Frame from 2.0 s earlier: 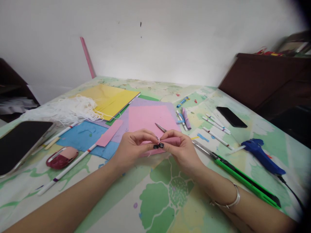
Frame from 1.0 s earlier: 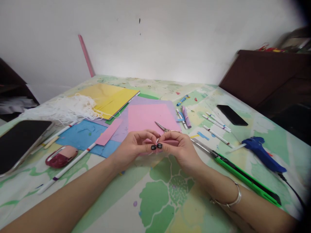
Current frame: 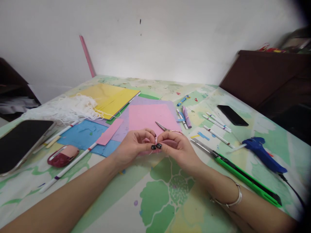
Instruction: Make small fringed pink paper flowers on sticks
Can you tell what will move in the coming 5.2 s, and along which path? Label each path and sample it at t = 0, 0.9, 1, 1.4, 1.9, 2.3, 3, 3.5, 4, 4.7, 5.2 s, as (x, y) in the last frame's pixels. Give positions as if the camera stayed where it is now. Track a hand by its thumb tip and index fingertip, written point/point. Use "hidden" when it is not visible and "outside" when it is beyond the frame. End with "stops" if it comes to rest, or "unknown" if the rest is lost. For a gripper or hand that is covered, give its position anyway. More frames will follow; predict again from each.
left hand: (160, 146)/(155, 146) (160, 141)/(157, 143) (160, 140)/(158, 142) (161, 144)/(157, 144) (162, 145)/(159, 146) (160, 143)/(158, 144) (160, 142)/(158, 144) (160, 142)/(158, 144) (158, 141)/(159, 143) (160, 143)/(163, 142) (162, 146)/(161, 146)
right hand: (157, 145)/(158, 143) (159, 141)/(159, 140) (159, 140)/(160, 139) (159, 143)/(161, 141) (159, 143)/(160, 143) (161, 140)/(161, 141) (163, 139)/(161, 137) (161, 139)/(160, 138) (160, 140)/(160, 138) (161, 140)/(161, 138) (158, 143)/(161, 141)

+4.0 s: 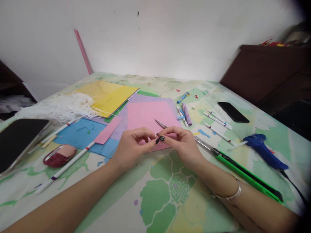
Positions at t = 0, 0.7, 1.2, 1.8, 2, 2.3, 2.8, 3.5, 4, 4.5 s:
left hand: (158, 140)/(159, 141) (160, 141)/(163, 140) (162, 144)/(161, 144) (161, 141)/(163, 140) (160, 141)/(159, 128) (160, 140)/(159, 129) (159, 140)/(158, 130) (159, 141)/(161, 130) (162, 144)/(163, 130) (166, 150)/(165, 128)

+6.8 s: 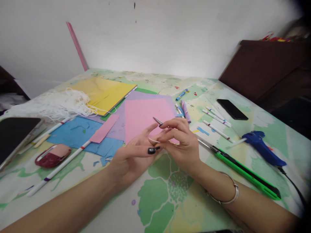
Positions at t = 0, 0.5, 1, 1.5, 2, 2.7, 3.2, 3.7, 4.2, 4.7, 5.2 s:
pink paper tassel with white string loop: (157, 141) (162, 137) (163, 140) (157, 135) (154, 130) (156, 132) (146, 123) (147, 125) (147, 124) (147, 124) (144, 124)
blue hot glue gun: (259, 143) (259, 143) (259, 143) (259, 143) (259, 143) (259, 143) (259, 143) (260, 144) (262, 141) (266, 109) (186, 139)
left hand: (154, 151)/(160, 124) (153, 130)/(161, 138) (161, 146)/(168, 141) (159, 138)/(163, 136) (156, 134)/(158, 132) (157, 138)/(157, 133) (150, 127)/(150, 125) (150, 128)/(149, 125) (149, 129)/(148, 125) (150, 129)/(149, 127) (147, 127)/(146, 127)
right hand: (158, 139)/(159, 142) (168, 135)/(162, 148) (165, 142)/(163, 153) (167, 139)/(160, 148) (159, 139)/(156, 137) (158, 139)/(156, 140) (180, 132)/(178, 129) (263, 153)/(276, 153) (269, 151)/(271, 146) (248, 133)/(235, 130) (183, 150)/(182, 155)

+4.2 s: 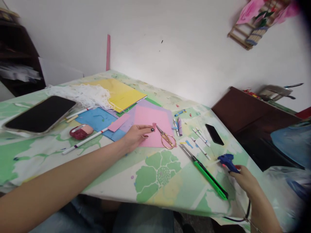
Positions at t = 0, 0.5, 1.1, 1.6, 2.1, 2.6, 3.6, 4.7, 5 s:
blue hot glue gun: (228, 162) (221, 134) (177, 142) (175, 143) (175, 144) (175, 144) (180, 143) (189, 141) (189, 141)
right hand: (230, 169)/(233, 167) (210, 145)/(205, 143) (173, 149)/(172, 154) (171, 150)/(174, 157) unknown

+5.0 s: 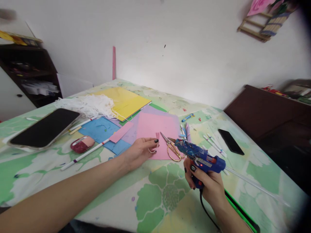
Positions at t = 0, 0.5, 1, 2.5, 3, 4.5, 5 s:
pink paper tassel with white string loop: (157, 137) (158, 138) (158, 139) (160, 145) (160, 148) (161, 149) (161, 146)
blue hot glue gun: (200, 159) (206, 161) (241, 173) (251, 193) stops
left hand: (159, 142)/(158, 142) (159, 143)/(159, 142) (160, 144)/(159, 142) (164, 149)/(164, 147) (163, 151)/(162, 148) (164, 153)/(162, 150) (161, 144)/(160, 142)
right hand: (191, 166)/(188, 167) (196, 167)/(190, 166) (235, 179)/(240, 176) (164, 151)/(163, 150) (164, 152)/(161, 152) (166, 153)/(163, 152) (166, 151)/(163, 146)

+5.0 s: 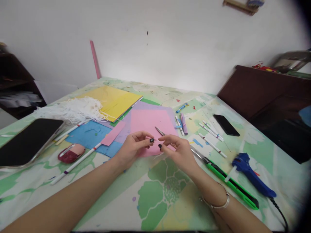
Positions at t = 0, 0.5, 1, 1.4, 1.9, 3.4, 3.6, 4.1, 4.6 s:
pink paper tassel with white string loop: (156, 142) (158, 139) (179, 137) (193, 128) (209, 132) (173, 131) (169, 118) (172, 117) (173, 115)
purple polka-dot paper craft: (184, 124) (184, 124) (184, 124) (184, 124) (186, 124) (147, 136) (140, 128) (142, 131) (144, 133)
left hand: (155, 140)/(154, 138) (153, 139)/(153, 137) (157, 143)/(157, 144) (158, 139)/(157, 141) (185, 119)/(180, 118) (151, 127)/(155, 129) (146, 124)/(150, 124) (148, 127)/(151, 127) (150, 129)/(152, 129)
right hand: (162, 145)/(158, 141) (169, 136)/(170, 139) (183, 126)/(183, 131) (202, 118)/(200, 120) (217, 116)/(218, 122) (179, 117)/(177, 117) (172, 106)/(170, 104) (172, 104)/(166, 102) (175, 100)/(169, 99)

